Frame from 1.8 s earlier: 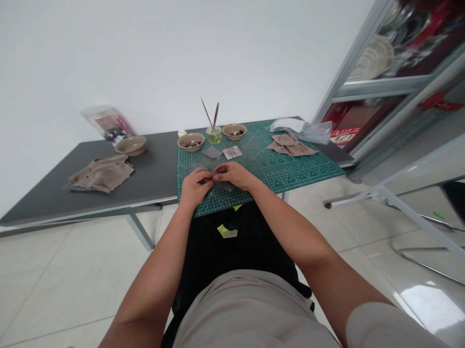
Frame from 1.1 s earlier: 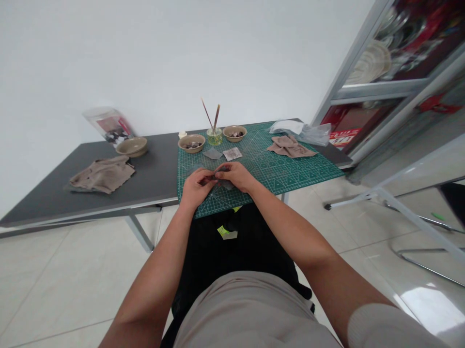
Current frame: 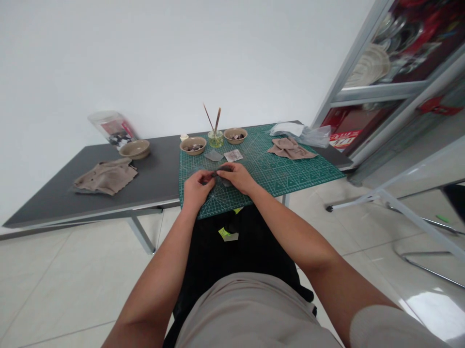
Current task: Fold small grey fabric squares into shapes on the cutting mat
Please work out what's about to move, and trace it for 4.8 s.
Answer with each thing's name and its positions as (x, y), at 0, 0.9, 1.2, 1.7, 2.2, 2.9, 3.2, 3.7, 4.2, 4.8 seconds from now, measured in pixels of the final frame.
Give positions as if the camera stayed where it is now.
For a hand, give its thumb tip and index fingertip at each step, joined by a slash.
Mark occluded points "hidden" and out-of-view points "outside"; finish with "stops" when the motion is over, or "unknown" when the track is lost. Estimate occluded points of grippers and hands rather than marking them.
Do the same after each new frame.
small grey fabric square: (220, 174) (218, 175) (218, 175) (218, 174) (219, 175) (218, 175) (221, 173) (226, 165) (224, 166) (223, 166)
right hand: (216, 173)/(217, 173) (215, 172)/(217, 172) (215, 174)/(217, 173) (216, 173)/(218, 171) (216, 174)/(218, 172) (216, 174)/(218, 172) (216, 168)/(221, 168) (224, 159)/(226, 159) (214, 170)/(217, 169) (212, 172)/(214, 172)

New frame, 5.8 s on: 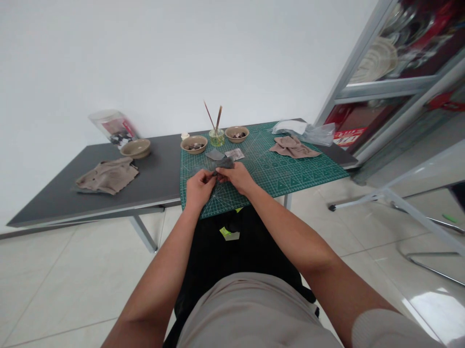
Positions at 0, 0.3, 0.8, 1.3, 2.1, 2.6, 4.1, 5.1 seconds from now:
left hand: (215, 177)/(214, 180) (215, 178)/(215, 179) (215, 179)/(215, 177) (214, 177)/(211, 171) (212, 174)/(214, 167) (215, 177)/(215, 174) (214, 177)/(214, 179) (215, 180)/(216, 179)

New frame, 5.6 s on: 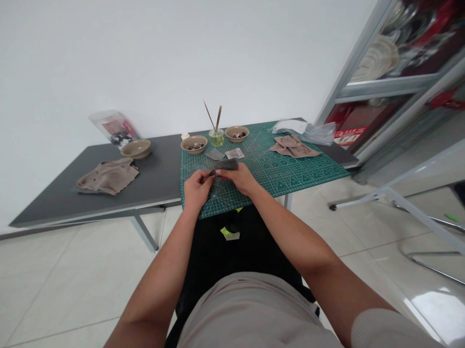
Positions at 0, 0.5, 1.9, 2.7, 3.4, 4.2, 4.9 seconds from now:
small grey fabric square: (226, 165) (226, 167) (218, 176) (225, 173) stops
left hand: (213, 176)/(212, 178) (214, 177)/(213, 179) (221, 180)/(220, 174) (221, 179)/(223, 176) (225, 182)/(224, 174) (217, 179)/(223, 175) (214, 179)/(221, 175)
right hand: (216, 172)/(216, 169) (215, 172)/(216, 170) (220, 176)/(220, 174) (228, 179)/(226, 178) (229, 181)/(226, 181) (222, 181)/(220, 180) (222, 181)/(221, 182)

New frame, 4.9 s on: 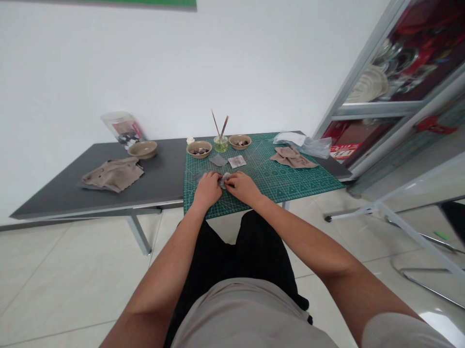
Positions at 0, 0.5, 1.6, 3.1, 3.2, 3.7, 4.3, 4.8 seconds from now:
small grey fabric square: (225, 180) (223, 178) (223, 179) (245, 170) (251, 165) (234, 164) (220, 172) (223, 173)
left hand: (216, 183)/(223, 180) (216, 183)/(222, 173) (217, 183)/(226, 175) (216, 179)/(215, 175) (217, 179)/(214, 176) (216, 176)/(212, 175) (216, 179)/(215, 177) (216, 180)/(216, 180)
right hand: (223, 185)/(223, 186) (223, 186)/(221, 188) (224, 183)/(223, 182) (246, 173)/(246, 172) (247, 168)/(246, 168) (234, 167)/(235, 167) (219, 176)/(220, 173) (215, 175)/(220, 175)

